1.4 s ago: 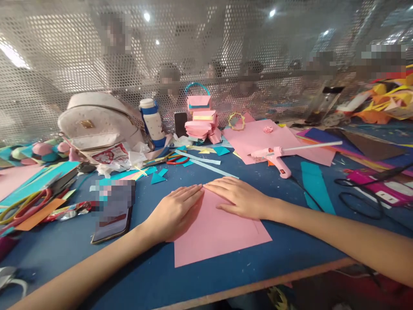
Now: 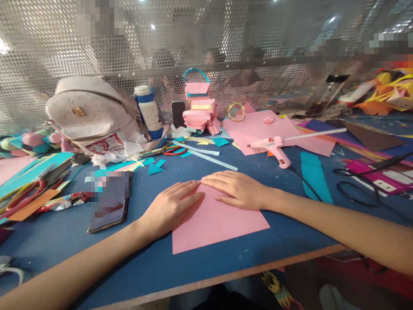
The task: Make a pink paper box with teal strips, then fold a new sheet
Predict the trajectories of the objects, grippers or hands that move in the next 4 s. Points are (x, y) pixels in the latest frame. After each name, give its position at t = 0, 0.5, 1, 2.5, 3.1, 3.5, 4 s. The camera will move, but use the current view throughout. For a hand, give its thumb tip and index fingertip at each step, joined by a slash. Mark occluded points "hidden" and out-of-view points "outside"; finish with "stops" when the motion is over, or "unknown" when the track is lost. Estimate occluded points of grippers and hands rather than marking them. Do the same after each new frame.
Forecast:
left hand: (194, 203)/(205, 195) (194, 203)/(205, 195) (193, 204)/(204, 196) (198, 219)/(214, 216) (197, 224)/(214, 226) (198, 225)/(216, 225) (197, 227)/(215, 225)

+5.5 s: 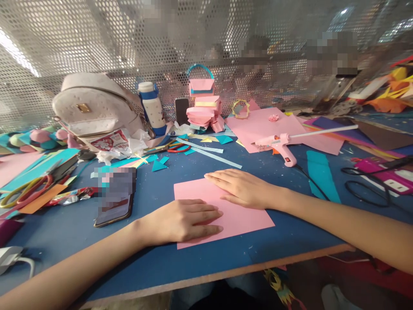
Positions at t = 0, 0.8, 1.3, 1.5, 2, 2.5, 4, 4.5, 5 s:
pink paper sheet: (219, 209) (221, 205) (220, 201) (220, 201) (220, 202) (218, 202) (219, 206) (209, 182) (202, 175)
left hand: (206, 229)/(222, 229) (215, 233)/(234, 225) (215, 230)/(234, 222) (214, 231)/(233, 222) (211, 229)/(233, 223) (211, 226)/(234, 224) unknown
right hand: (219, 196)/(206, 178) (214, 193)/(198, 184) (183, 191)/(171, 184) (181, 194)/(169, 184) (215, 185)/(201, 179) (250, 183)/(235, 174) (215, 182)/(217, 176) (216, 156)/(221, 159) (223, 159)/(219, 162)

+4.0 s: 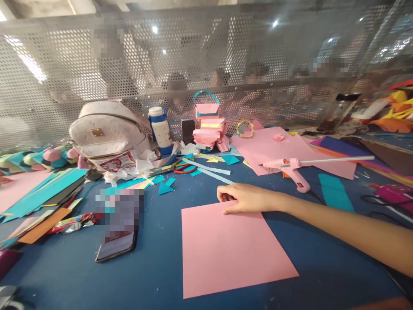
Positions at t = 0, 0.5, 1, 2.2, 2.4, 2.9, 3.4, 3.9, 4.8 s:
pink paper sheet: (231, 241) (219, 213) (212, 206) (229, 246) (230, 248) (212, 210) (207, 204) (198, 195) (190, 205)
right hand: (225, 212)/(226, 204) (226, 185)/(230, 186) (234, 189)/(229, 189) (233, 181)/(231, 184) (236, 177)/(232, 182) (232, 191)/(239, 205) (232, 197)/(244, 207) (231, 194)/(239, 205) (216, 221)/(213, 190)

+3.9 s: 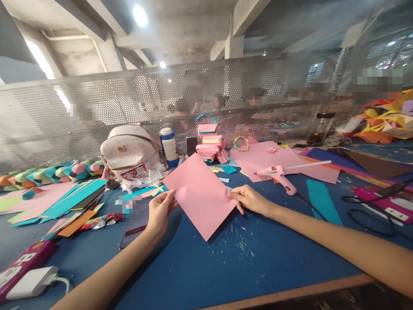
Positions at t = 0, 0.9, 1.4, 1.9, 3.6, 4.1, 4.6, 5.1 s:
pink paper sheet: (201, 194) (195, 200) (191, 186) (193, 188) (219, 209) (217, 211) (215, 217) (220, 224)
left hand: (177, 190)/(177, 196) (179, 203)/(198, 195) (186, 199)/(182, 204) (197, 209)/(196, 194) (178, 205)/(181, 205) (181, 212)/(184, 201) (178, 204)/(180, 191) (186, 204)/(196, 178)
right hand: (226, 193)/(234, 203) (216, 215)/(213, 191) (218, 189)/(213, 176) (195, 220)/(200, 198) (259, 196)/(280, 197) (257, 196)/(248, 192) (258, 184)/(247, 177) (249, 201)/(257, 201)

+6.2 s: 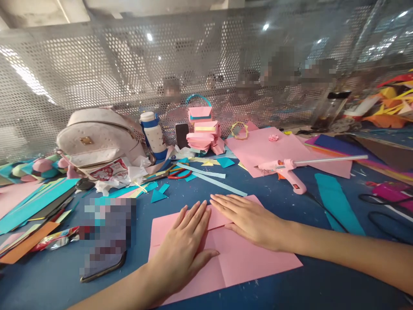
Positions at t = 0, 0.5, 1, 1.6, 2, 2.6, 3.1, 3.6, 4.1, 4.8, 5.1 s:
pink paper sheet: (218, 243) (216, 241) (215, 239) (214, 239) (214, 239) (207, 237) (212, 253) (214, 253) (214, 248) stops
right hand: (225, 224)/(211, 203) (227, 227)/(212, 203) (226, 227)/(212, 203) (227, 227)/(212, 202) (228, 226)/(213, 201) (224, 210)/(210, 189) (233, 234)/(217, 211) (221, 226)/(211, 213) (221, 200)/(212, 205) (220, 216)/(200, 211) (220, 234)/(202, 210)

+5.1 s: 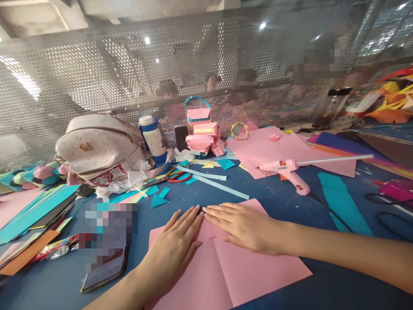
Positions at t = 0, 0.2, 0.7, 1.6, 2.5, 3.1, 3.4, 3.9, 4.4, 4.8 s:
pink paper sheet: (217, 251) (217, 250) (217, 252) (217, 252) (213, 248) (214, 246) (214, 244) (223, 242) (214, 256) (214, 259)
left hand: (199, 240)/(208, 214) (196, 239)/(208, 214) (192, 238)/(208, 215) (203, 255)/(217, 228) (199, 254)/(206, 247) (206, 271)/(223, 247) (203, 274)/(227, 263) (217, 302)/(219, 238) (170, 221)/(186, 200) (160, 228)/(167, 235)
right hand: (222, 240)/(204, 215) (222, 238)/(203, 215) (223, 239)/(204, 216) (222, 239)/(206, 216) (236, 230)/(237, 238) (215, 219)/(217, 221) (211, 216)/(219, 221) (223, 204)/(232, 208) (211, 204)/(210, 206) (215, 205)/(216, 213)

